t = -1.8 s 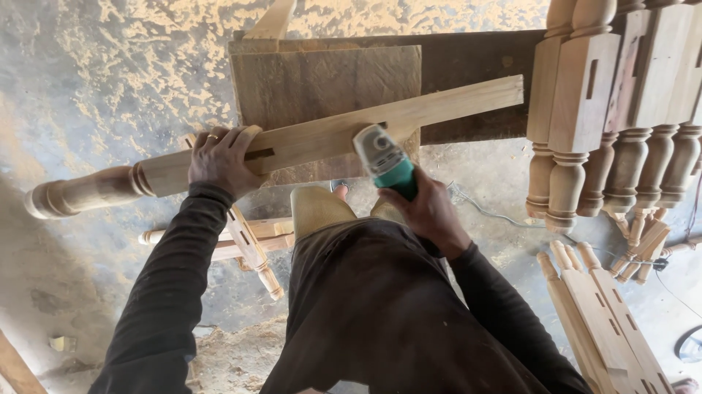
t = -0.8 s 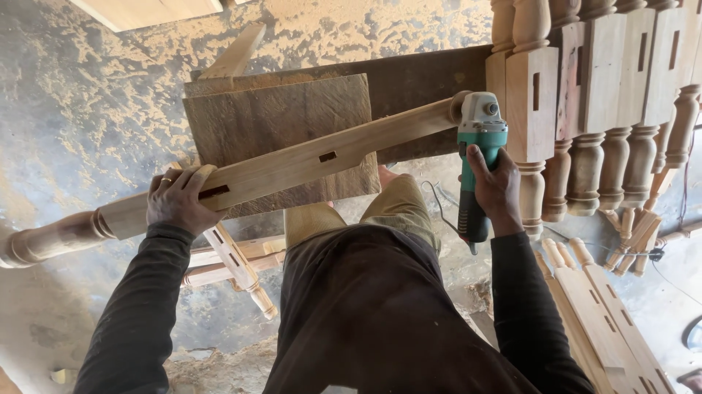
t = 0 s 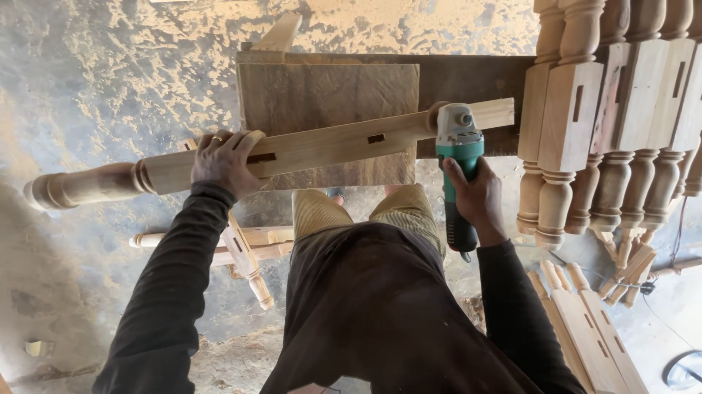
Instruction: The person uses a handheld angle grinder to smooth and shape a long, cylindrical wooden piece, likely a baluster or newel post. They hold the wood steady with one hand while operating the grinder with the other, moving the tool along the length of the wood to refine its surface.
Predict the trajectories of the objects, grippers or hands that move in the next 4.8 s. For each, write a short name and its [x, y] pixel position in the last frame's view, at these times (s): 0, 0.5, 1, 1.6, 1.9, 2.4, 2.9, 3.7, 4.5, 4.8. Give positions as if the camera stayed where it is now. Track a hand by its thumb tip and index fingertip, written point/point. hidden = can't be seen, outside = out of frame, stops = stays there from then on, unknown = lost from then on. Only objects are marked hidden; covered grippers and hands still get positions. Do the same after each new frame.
teal angle grinder: [461, 175] [381, 182] [403, 174] [526, 153] [510, 164] [425, 173] [339, 193] [247, 191] [384, 207] [274, 207]
long turned wooden post with mortise slots: [285, 152] [275, 148] [285, 145] [295, 143] [298, 143] [283, 148] [271, 150] [287, 137] [316, 128] [313, 130]
left hand: [269, 178]/[259, 134] [265, 171]/[260, 127] [257, 173]/[255, 117] [259, 170]/[277, 132] [266, 163]/[294, 127] [357, 214]/[355, 190] [94, 188]/[59, 184] [113, 166]/[51, 158] [127, 158]/[66, 150] [125, 158]/[60, 150]
right hand: [447, 161]/[456, 164] [363, 182]/[375, 172] [388, 177]/[406, 157] [520, 136]/[525, 143] [502, 149]/[505, 153] [409, 165]/[421, 161] [317, 191]/[340, 182] [222, 201]/[246, 173] [369, 194]/[388, 196] [254, 219]/[274, 202]

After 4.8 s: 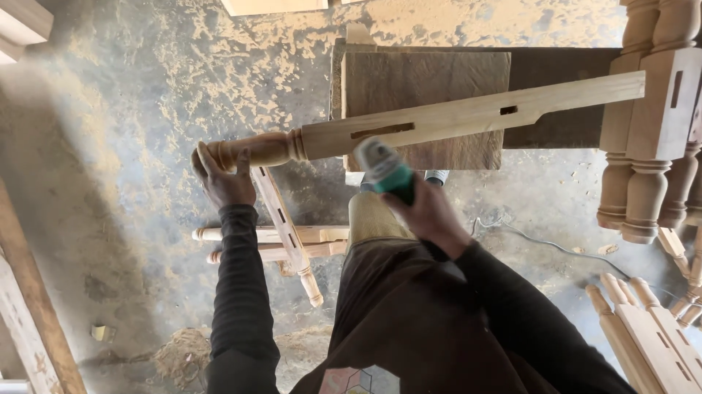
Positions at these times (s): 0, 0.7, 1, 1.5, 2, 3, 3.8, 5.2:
teal angle grinder: [400, 190] [485, 170] [545, 165] [629, 136] [617, 135] [472, 166] [341, 183] [538, 168]
long turned wooden post with mortise slots: [412, 126] [405, 124] [394, 130] [376, 132] [383, 134] [386, 133] [374, 139] [387, 134]
left hand: [249, 150]/[195, 142] [248, 153]/[194, 147] [240, 160]/[191, 151] [229, 163]/[179, 157] [237, 166]/[188, 162] [242, 166]/[189, 159] [244, 160]/[193, 155] [237, 168]/[195, 160]
right hand: [385, 201]/[396, 187] [472, 177]/[481, 165] [532, 160]/[539, 156] [627, 117]/[622, 130] [616, 116]/[608, 129] [457, 157]/[467, 154] [322, 189]/[338, 172] [529, 157]/[534, 159]

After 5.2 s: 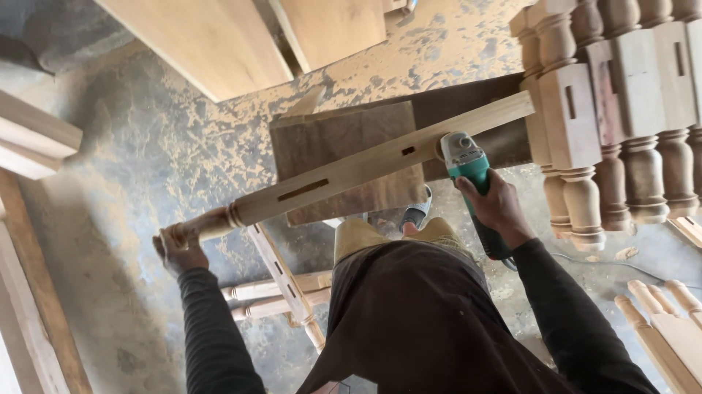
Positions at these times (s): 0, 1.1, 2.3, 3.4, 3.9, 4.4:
teal angle grinder: [475, 189] [544, 197] [395, 227] [332, 245] [291, 252] [294, 253]
long turned wooden post with mortise slots: [342, 174] [362, 176] [332, 185] stops
left hand: [197, 230]/[159, 228] [345, 205]/[330, 181] [401, 219]/[409, 220] [333, 236]/[345, 233] [292, 247]/[308, 238] [293, 246]/[310, 239]
right hand: [459, 181]/[473, 180] [546, 181]/[538, 182] [398, 236]/[397, 229] [333, 258]/[341, 246] [299, 266]/[308, 247] [301, 264]/[309, 247]

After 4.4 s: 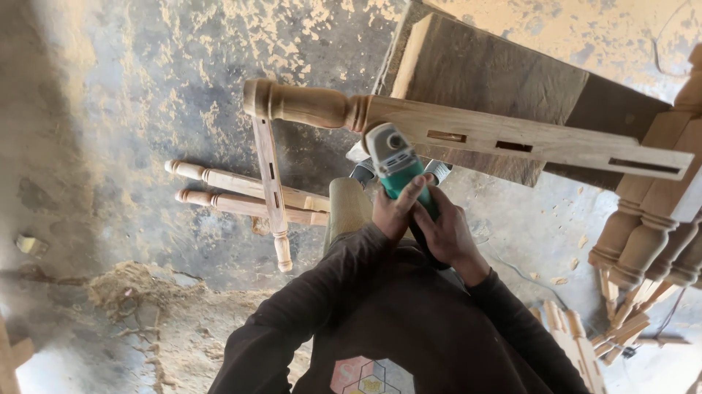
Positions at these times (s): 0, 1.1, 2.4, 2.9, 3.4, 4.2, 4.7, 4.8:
teal angle grinder: [406, 187] [473, 192] [456, 170] [443, 164] [434, 166] [425, 169] [489, 183] [502, 186]
left hand: [421, 181]/[427, 179] [492, 186]/[485, 185] [476, 160]/[468, 163] [459, 153]/[454, 159] [450, 154]/[444, 156] [437, 157]/[439, 157] [505, 175]/[502, 175] [517, 179]/[513, 179]
right hand: [416, 204]/[422, 188] [484, 207]/[484, 195] [463, 180]/[460, 176] [446, 176]/[446, 170] [439, 176]/[440, 168] [436, 183]/[439, 172] [499, 195]/[498, 186] [512, 200]/[511, 190]

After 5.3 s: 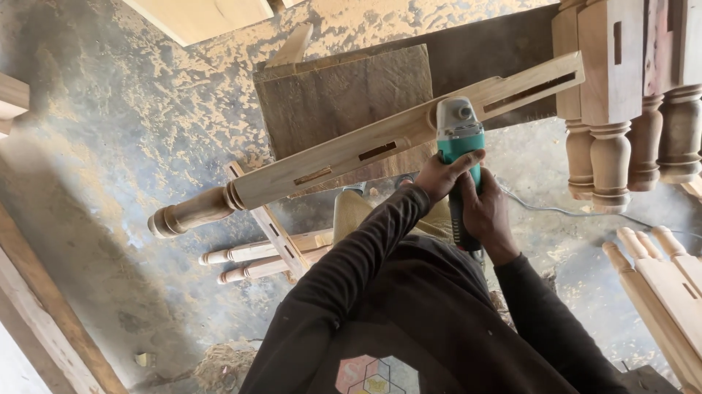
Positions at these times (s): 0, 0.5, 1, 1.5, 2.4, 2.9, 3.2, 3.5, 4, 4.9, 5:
teal angle grinder: [462, 164] [383, 179] [314, 206] [397, 181] [321, 224] [380, 213] [390, 206] [452, 189] [450, 175] [455, 181] [433, 191]
left hand: [477, 156]/[477, 161] [393, 169]/[400, 169] [310, 194]/[327, 185] [406, 168]/[413, 163] [323, 213]/[331, 201] [394, 209]/[396, 202] [399, 195]/[408, 193] [464, 175]/[467, 176] [462, 164]/[463, 162] [470, 174]/[462, 167] [444, 184]/[437, 172]
right hand: [460, 174]/[463, 176] [385, 190]/[393, 185] [318, 220]/[328, 205] [405, 194]/[411, 181] [327, 239]/[336, 219] [385, 225]/[391, 215] [398, 222]/[404, 207] [459, 199]/[463, 190] [467, 185]/[469, 172] [469, 196]/[469, 178] [448, 203]/[448, 181]

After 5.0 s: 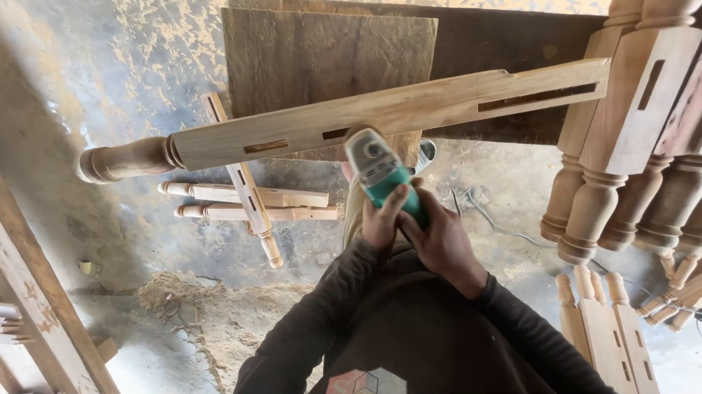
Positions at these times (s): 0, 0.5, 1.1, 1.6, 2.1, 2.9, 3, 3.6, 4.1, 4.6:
teal angle grinder: [393, 194] [481, 192] [407, 204] [359, 201] [485, 186] [517, 162] [537, 162] [489, 158] [397, 165] [495, 142]
long turned wooden post with mortise slots: [308, 125] [308, 125] [308, 125] [308, 125] [308, 125] [329, 126] [322, 129] [297, 133] [294, 132] [300, 128]
left hand: [405, 190]/[408, 174] [504, 194]/[494, 191] [419, 202]/[425, 198] [369, 197]/[383, 192] [505, 181]/[499, 181] [392, 153]/[354, 99] [351, 147]/[323, 95] [302, 151]/[288, 111] [302, 148]/[287, 110] [305, 148]/[279, 115]
right hand: [401, 212]/[410, 187] [482, 207]/[481, 200] [409, 219]/[413, 211] [361, 221]/[371, 204] [491, 202]/[496, 191] [502, 177]/[510, 167] [512, 184]/[535, 160] [474, 148]/[482, 148] [382, 164]/[400, 148] [477, 129]/[484, 128]

